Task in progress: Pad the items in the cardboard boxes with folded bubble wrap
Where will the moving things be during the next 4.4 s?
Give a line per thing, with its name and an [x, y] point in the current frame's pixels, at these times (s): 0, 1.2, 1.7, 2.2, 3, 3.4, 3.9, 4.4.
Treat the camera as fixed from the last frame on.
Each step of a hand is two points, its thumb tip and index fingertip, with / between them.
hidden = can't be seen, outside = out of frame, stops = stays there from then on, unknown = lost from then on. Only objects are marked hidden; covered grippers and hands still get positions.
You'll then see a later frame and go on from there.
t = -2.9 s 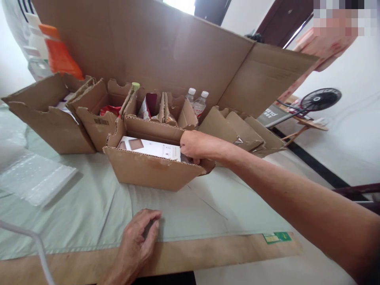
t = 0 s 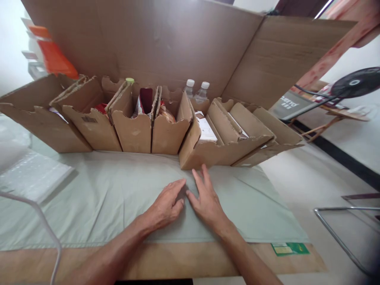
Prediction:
cardboard box with white carton: [203, 141] [203, 118] stops
cardboard box with red snack packet: [169, 125] [204, 221] [170, 184] [156, 154] stops
long bubble wrap strip: [34, 178] [34, 178] [34, 178] [34, 178] [44, 199] [122, 222] [131, 223] [142, 225]
left hand: [182, 202]/[188, 182] [126, 204]/[123, 183] [131, 197]/[127, 181] [117, 207]/[116, 185] [48, 256]/[37, 239] [101, 227]/[109, 220] [115, 219]/[122, 216] [124, 220]/[135, 210]
right hand: [190, 191]/[192, 171] [278, 276]/[272, 238] [194, 214]/[194, 198] [186, 205]/[186, 200] [100, 195]/[80, 200] [183, 223]/[177, 213] [168, 216]/[161, 212] [177, 222]/[169, 206]

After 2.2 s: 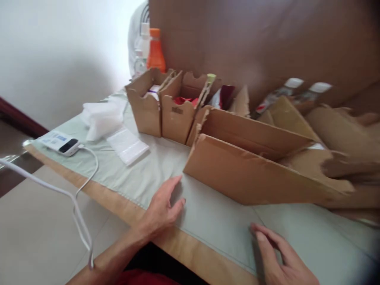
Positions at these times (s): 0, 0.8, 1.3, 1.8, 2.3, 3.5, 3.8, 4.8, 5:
long bubble wrap strip: [128, 146] [131, 169] [194, 219] [199, 223] [216, 233] [219, 217] [219, 214] [209, 222] [210, 224]
left hand: [179, 198]/[180, 177] [136, 214]/[136, 199] [169, 210]/[176, 207] [177, 208]/[180, 207] [190, 215]/[199, 209] unknown
right hand: [254, 231]/[250, 223] [167, 180]/[152, 179] [262, 253]/[251, 237] [236, 234]/[226, 225] [248, 246]/[236, 223] unknown

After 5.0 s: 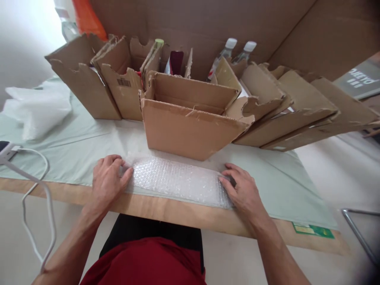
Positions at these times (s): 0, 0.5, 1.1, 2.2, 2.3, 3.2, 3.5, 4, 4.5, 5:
long bubble wrap strip: [176, 180] [136, 181] [126, 161] [127, 158] [128, 163] [131, 171] [128, 181] [161, 180] [216, 66] [182, 91]
left hand: [129, 168]/[126, 166] [127, 123]/[127, 113] [113, 197]/[115, 181] [121, 185]/[122, 176] [121, 192]/[124, 183] [120, 175]/[120, 167] [118, 194]/[126, 181] [145, 177]/[144, 155] [155, 129]/[157, 123] [156, 139]/[159, 130]
right hand: [223, 177]/[221, 176] [159, 216]/[152, 198] [147, 195]/[145, 178] [144, 184]/[137, 180] [142, 186]/[135, 184] [139, 185]/[135, 179] [142, 187]/[138, 181] [174, 190]/[173, 181] [234, 78]/[229, 66] [165, 109]/[166, 114]

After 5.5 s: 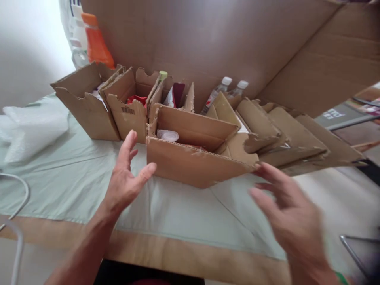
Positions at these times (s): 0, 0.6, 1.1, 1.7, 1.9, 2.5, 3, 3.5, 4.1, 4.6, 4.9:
cardboard box with red snack packet: [196, 152] [205, 174] [225, 155] [224, 182] [221, 179] [222, 159] [206, 130] [207, 124] [204, 100] stops
cardboard box with red and white pouch: [173, 95] [173, 95] [173, 95] [173, 95] [173, 95] [173, 95] [173, 95] [173, 95] [168, 118] [188, 190] [204, 211]
long bubble wrap strip: [167, 136] [152, 164] [162, 131] [204, 156] [199, 153] [215, 139] [205, 116] [206, 108] stops
left hand: [155, 164]/[135, 129] [127, 215]/[114, 162] [159, 217]/[140, 143] [182, 178]/[171, 151] [188, 198]/[172, 167] [197, 179]/[189, 160] [193, 176]/[183, 158] [187, 170]/[182, 159] [149, 189]/[153, 179] [118, 208]/[106, 187] [145, 221]/[137, 197]
right hand: [247, 181]/[256, 161] [253, 226]/[252, 198] [281, 231]/[274, 195] [254, 241]/[266, 218] [250, 225]/[242, 205] [219, 202]/[221, 201] [201, 159]/[204, 166] [191, 161]/[189, 153] [180, 121]/[173, 116] [261, 221]/[254, 217] [247, 261]/[247, 220]

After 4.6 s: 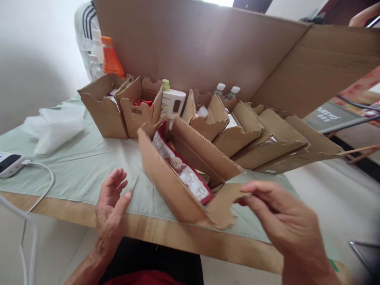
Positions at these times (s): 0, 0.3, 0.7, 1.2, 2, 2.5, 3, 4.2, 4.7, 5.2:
cardboard box with red and white pouch: [187, 176] [202, 195] [215, 152] [208, 148] stops
wide bubble wrap sheet: [55, 129] [55, 129] [55, 129] [55, 129] [77, 150] [151, 203] [153, 200] [178, 224] [176, 226] [184, 224]
left hand: [130, 187]/[119, 172] [151, 200]/[144, 183] [176, 164]/[174, 150] [143, 206]/[151, 192] [112, 189]/[111, 172] [127, 201]/[123, 186] [130, 199]/[123, 178] [151, 196]/[150, 197] [166, 214]/[172, 201] [164, 234]/[171, 211]
right hand: [241, 190]/[237, 189] [237, 234]/[238, 202] [222, 176]/[225, 173] unknown

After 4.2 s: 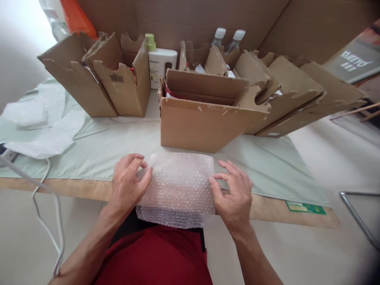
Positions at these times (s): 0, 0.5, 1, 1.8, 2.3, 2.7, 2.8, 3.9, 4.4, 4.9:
wide bubble wrap sheet: [178, 190] [177, 191] [185, 190] [185, 176] [183, 174] [186, 186] [185, 193] [189, 182] stops
left hand: [149, 168]/[147, 168] [165, 182]/[170, 171] [164, 199]/[169, 179] [159, 172]/[157, 162] [159, 167]/[151, 155] [157, 169]/[155, 169] [160, 164]/[160, 163] [177, 203]/[183, 188] [176, 188]/[178, 179] [180, 204]/[184, 183]
right hand: [210, 175]/[210, 178] [184, 186]/[184, 169] [228, 220]/[217, 202] [213, 178]/[212, 179] [210, 170]/[214, 163] [213, 188]/[214, 176] [210, 206]/[211, 186] [203, 212]/[207, 184] [208, 193]/[214, 176] [201, 195]/[191, 191]

